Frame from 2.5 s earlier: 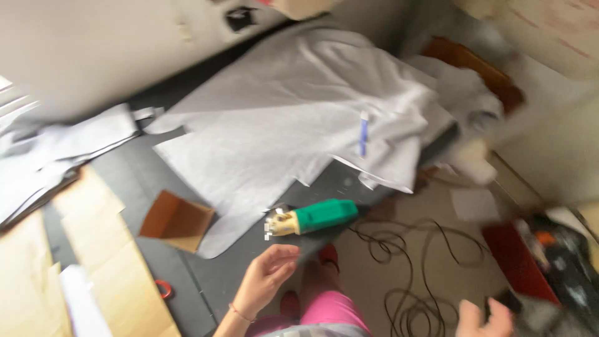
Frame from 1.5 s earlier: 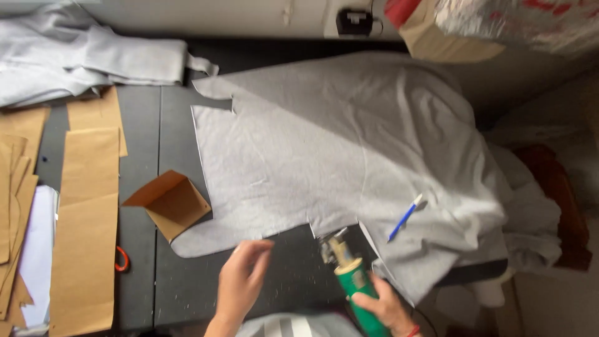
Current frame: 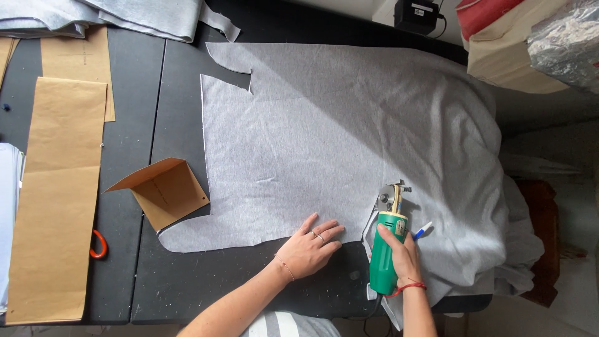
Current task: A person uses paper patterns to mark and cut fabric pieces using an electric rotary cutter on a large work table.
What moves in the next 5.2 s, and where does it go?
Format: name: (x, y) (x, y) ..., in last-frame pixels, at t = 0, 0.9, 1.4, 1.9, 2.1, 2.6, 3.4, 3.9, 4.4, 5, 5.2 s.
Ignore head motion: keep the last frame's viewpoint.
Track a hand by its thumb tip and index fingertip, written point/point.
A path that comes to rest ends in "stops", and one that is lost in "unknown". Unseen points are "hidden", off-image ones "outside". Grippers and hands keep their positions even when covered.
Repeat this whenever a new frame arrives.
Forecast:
green electric rotary cutter: (388, 239) (414, 170) (408, 130) (391, 97) (400, 89) (384, 71) (329, 69) (269, 71) (197, 79) (366, 222) (397, 265)
left hand: (332, 250)/(338, 245) (335, 248)/(340, 242) (337, 243)/(339, 239) (346, 230)/(347, 223) (340, 226)/(341, 228) (342, 230)/(336, 234) (339, 226)/(336, 232) (337, 228)/(333, 233) (337, 234)/(332, 236) (216, 242)/(191, 235) (191, 244)/(179, 248)
right hand: (380, 226)/(385, 229) (400, 173)/(402, 172) (396, 139)/(398, 139) (381, 109)/(381, 106) (404, 111)/(405, 103) (400, 90)/(388, 88) (349, 90)/(330, 79) (300, 92)/(291, 86) (237, 102)/(235, 93) (382, 239)/(366, 213) (402, 270)/(387, 239)

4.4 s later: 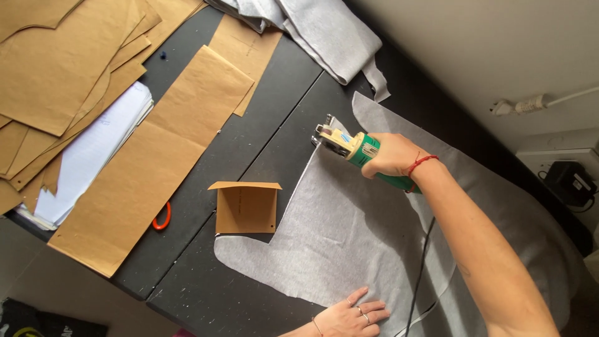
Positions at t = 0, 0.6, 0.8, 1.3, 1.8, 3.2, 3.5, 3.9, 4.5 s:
green electric rotary cutter: (365, 154) outside outside outside outside outside (295, 325) (272, 308) (248, 294)
gray fabric panel with curved edge: (360, 234) (360, 234) (368, 235) (362, 236) (345, 233) (347, 233) (347, 232) (351, 229) (335, 241)
narrow gray fabric scrap strip: (253, 260) (258, 260) (252, 253) (242, 241) (222, 229) stops
left hand: (374, 336)/(364, 332) (260, 274)/(244, 255) (234, 258)/(223, 257) (221, 245)/(206, 238) outside outside outside outside outside
right hand: (370, 175)/(367, 162) outside/(412, 334) outside outside outside outside/(317, 336) outside/(297, 328) (264, 331)/(275, 311) (236, 322)/(251, 293)

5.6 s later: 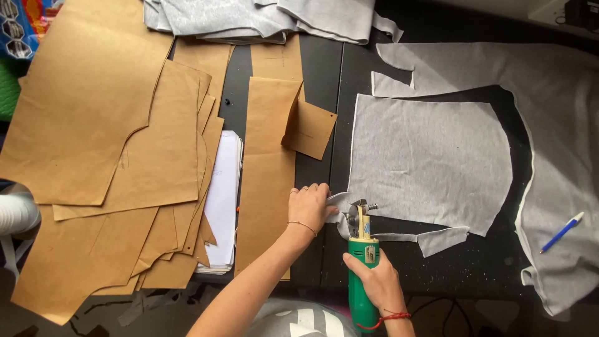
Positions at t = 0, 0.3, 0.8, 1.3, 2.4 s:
green electric rotary cutter: (363, 258) (362, 252) (362, 234) (466, 286) hidden
narrow gray fabric scrap strip: (342, 217) (339, 215) (335, 215) (398, 242) (223, 336)
left hand: (336, 211)/(323, 200) (332, 212)/(322, 201) (330, 214)/(319, 205) (383, 258)/(381, 250) (224, 329)/(212, 328)
right hand: (347, 257)/(355, 261) (345, 248)/(352, 253) (347, 233)/(353, 236) (443, 287)/(447, 284) unknown

